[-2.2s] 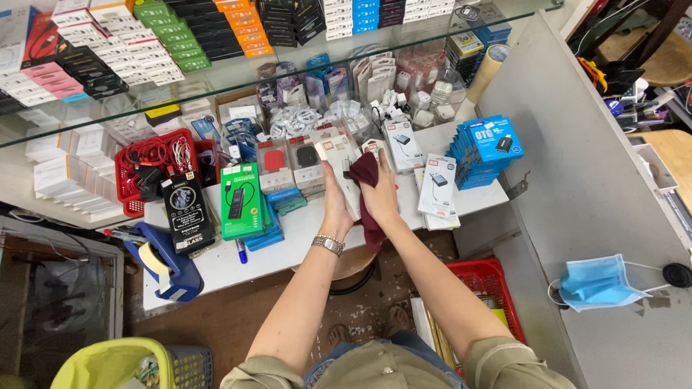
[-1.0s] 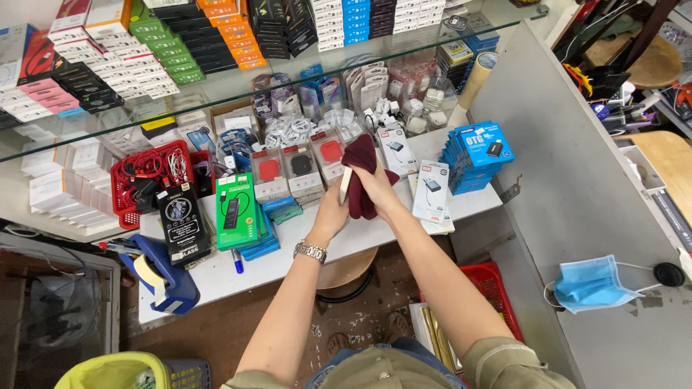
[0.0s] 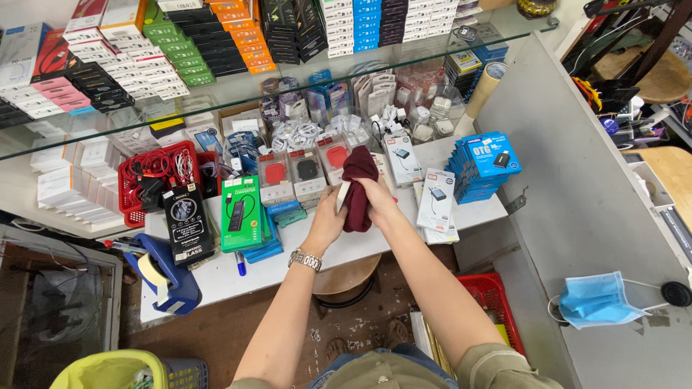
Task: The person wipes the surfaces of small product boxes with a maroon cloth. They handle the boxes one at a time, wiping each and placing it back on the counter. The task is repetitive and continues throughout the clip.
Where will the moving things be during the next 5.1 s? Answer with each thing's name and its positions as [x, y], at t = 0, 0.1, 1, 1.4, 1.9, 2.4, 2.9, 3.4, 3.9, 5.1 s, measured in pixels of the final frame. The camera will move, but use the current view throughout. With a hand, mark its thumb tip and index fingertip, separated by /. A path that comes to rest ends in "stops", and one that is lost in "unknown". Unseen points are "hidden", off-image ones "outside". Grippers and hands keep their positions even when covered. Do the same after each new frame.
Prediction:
maroon cloth: [359, 184] [364, 183] [354, 211] [352, 186] [367, 161] [391, 163] [360, 198] [363, 193] [349, 191] [366, 183]
cream box with dark adapter picture: [342, 196] [346, 190] [311, 174] [340, 186] [357, 210] [363, 198] [335, 169] [329, 179] [344, 171] [350, 196]
left hand: [347, 207]/[346, 186] [349, 209]/[347, 188] [305, 155]/[288, 154] [321, 166]/[346, 163] [343, 176]/[360, 176] [350, 178]/[363, 177] [335, 157]/[301, 158] [316, 164]/[339, 163] [328, 172]/[344, 168] [354, 199]/[351, 179]
right hand: [356, 173]/[355, 165] [363, 169]/[362, 163] [355, 219]/[349, 188] [342, 193]/[353, 159] [363, 160]/[374, 140] [385, 153]/[380, 151] [367, 212]/[370, 180] [360, 205]/[376, 176] [349, 212]/[353, 178] [363, 179]/[368, 163]

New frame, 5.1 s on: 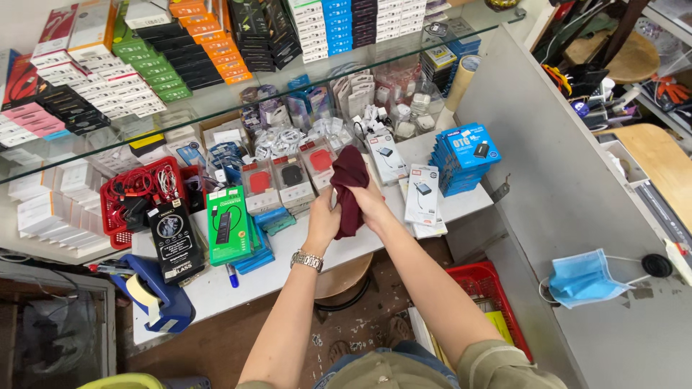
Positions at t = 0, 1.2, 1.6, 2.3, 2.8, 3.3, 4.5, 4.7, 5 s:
maroon cloth: [349, 184] [448, 215] [457, 209] [400, 188] [326, 207] [328, 209] [322, 228] [319, 225] [323, 220]
cream box with dark adapter picture: [333, 198] [421, 196] stops
white box with blue adapter picture: [386, 156] [386, 156] [384, 153] [373, 161] [312, 180] [307, 182] [289, 198] stops
left hand: [339, 201]/[334, 181] [381, 174]/[372, 179] [374, 174]/[370, 172] [364, 199]/[360, 188] [291, 181]/[319, 174] [300, 178]/[323, 174] [261, 190]/[289, 179] [256, 187]/[283, 177] [253, 179]/[281, 168]
right hand: [346, 180]/[350, 164] [443, 211]/[428, 196] [443, 198]/[434, 188] [400, 172]/[401, 163] [321, 217]/[336, 185] [317, 202]/[322, 189] [330, 238]/[314, 223] [335, 235]/[318, 220] [329, 237]/[323, 210]

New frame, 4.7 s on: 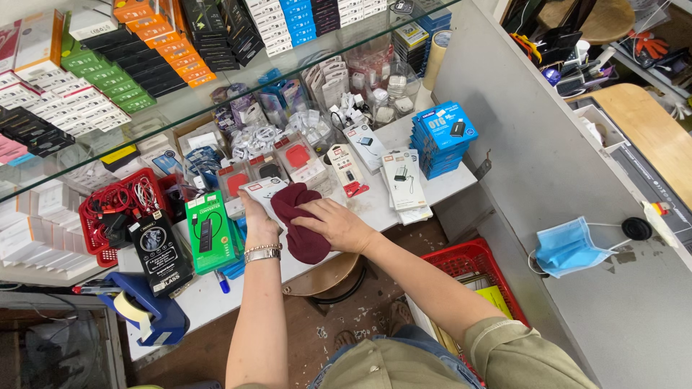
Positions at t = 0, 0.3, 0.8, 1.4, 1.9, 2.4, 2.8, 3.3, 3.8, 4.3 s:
maroon cloth: [301, 221] [303, 217] [302, 180] [315, 193] [312, 195] [322, 188] [332, 191] [329, 182] [322, 189] [304, 198]
white box with blue adapter picture: [266, 198] [267, 193] [315, 228] [309, 231] [298, 218] [300, 211] [303, 216] [296, 214] [298, 205] [281, 183]
left hand: [236, 190]/[264, 176] [233, 182]/[260, 168] [277, 176]/[295, 166] [292, 188]/[304, 192] [304, 190]/[290, 186] [313, 197]/[304, 192] [305, 198]/[308, 192] [281, 186]/[294, 181] [263, 175]/[268, 190] [271, 173]/[301, 166]
right hand: [319, 229]/[298, 217] [312, 232]/[301, 207] [298, 205]/[307, 165] [304, 185]/[302, 175] [305, 183]/[304, 169] [318, 178]/[314, 172] [328, 174]/[326, 163] [328, 173]/[330, 154] [315, 178]/[309, 175] [297, 194]/[296, 186]

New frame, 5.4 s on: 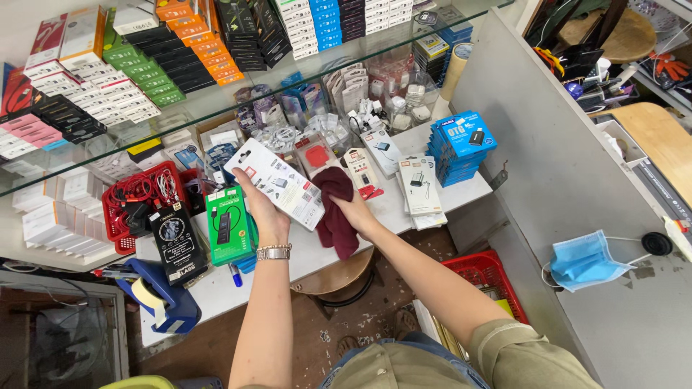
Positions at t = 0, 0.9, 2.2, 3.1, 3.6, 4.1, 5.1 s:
maroon cloth: [336, 211] [331, 197] [351, 207] stops
cream box with dark adapter picture: [419, 185] [419, 185] hidden [446, 118] [419, 167] [421, 172] [425, 173]
white box with blue adapter picture: [276, 184] [290, 192] [408, 177] [379, 180] hidden hidden hidden
left hand: [236, 171]/[261, 157] [258, 179]/[293, 169] [395, 179]/[398, 183] [374, 185]/[371, 183] [396, 176]/[399, 178] [408, 184]/[414, 191] [377, 172]/[377, 171]
right hand: [327, 193]/[325, 180] [320, 201]/[322, 176] [419, 181]/[419, 173] [451, 151]/[460, 142] [435, 186]/[437, 179] [428, 184]/[432, 186] [405, 154]/[412, 156]

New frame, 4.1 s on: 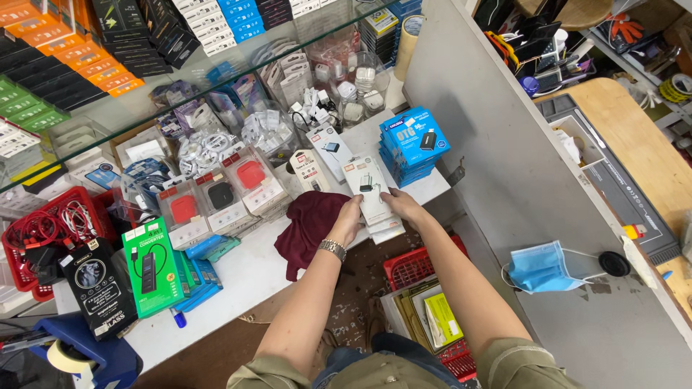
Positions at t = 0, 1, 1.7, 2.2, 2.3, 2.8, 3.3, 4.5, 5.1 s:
maroon cloth: [307, 225] [307, 225] [307, 225] [321, 227] [318, 224] [296, 210] [295, 201] [255, 206] [266, 196]
white box with blue adapter picture: [332, 150] [332, 150] [322, 159] [283, 141] [276, 155] [257, 182] [261, 194] [253, 260] [243, 254]
left hand: [361, 196]/[368, 199] [328, 180]/[329, 177] [318, 175]/[322, 174] [288, 177]/[275, 161] [282, 186]/[272, 172] [280, 223]/[279, 206] [286, 248]/[289, 227] [254, 246]/[247, 221] [248, 250]/[237, 225]
right hand: [382, 194]/[387, 192] [351, 167]/[360, 168] [344, 165]/[337, 153] [289, 241]/[292, 211] [297, 252]/[292, 218] [282, 220]/[299, 182] [289, 204]/[315, 176] [239, 215]/[250, 180] [251, 195]/[262, 173]

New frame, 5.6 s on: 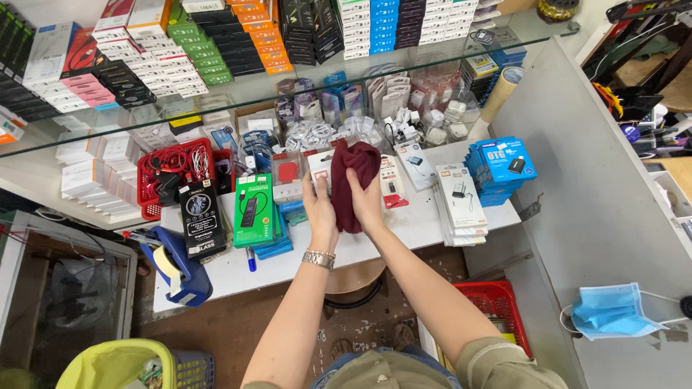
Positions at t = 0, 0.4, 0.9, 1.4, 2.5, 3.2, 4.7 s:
maroon cloth: [353, 178] [370, 208] [380, 163] [365, 159] [352, 187] [349, 174] [399, 206]
white box with blue adapter picture: [322, 175] [323, 182] [352, 198] [347, 203] [319, 166] [339, 195] [373, 165]
left hand: [322, 180]/[314, 167] [300, 165]/[304, 156] [333, 173]/[352, 175] [331, 171]/[343, 169] [309, 156]/[291, 144] [325, 172]/[338, 171] [356, 144]/[369, 157]
right hand: [348, 172]/[363, 157] [369, 198]/[371, 186] [374, 156]/[376, 148] [370, 148]/[371, 146] [347, 181]/[355, 167] [345, 175]/[353, 162] [408, 201]/[419, 185]

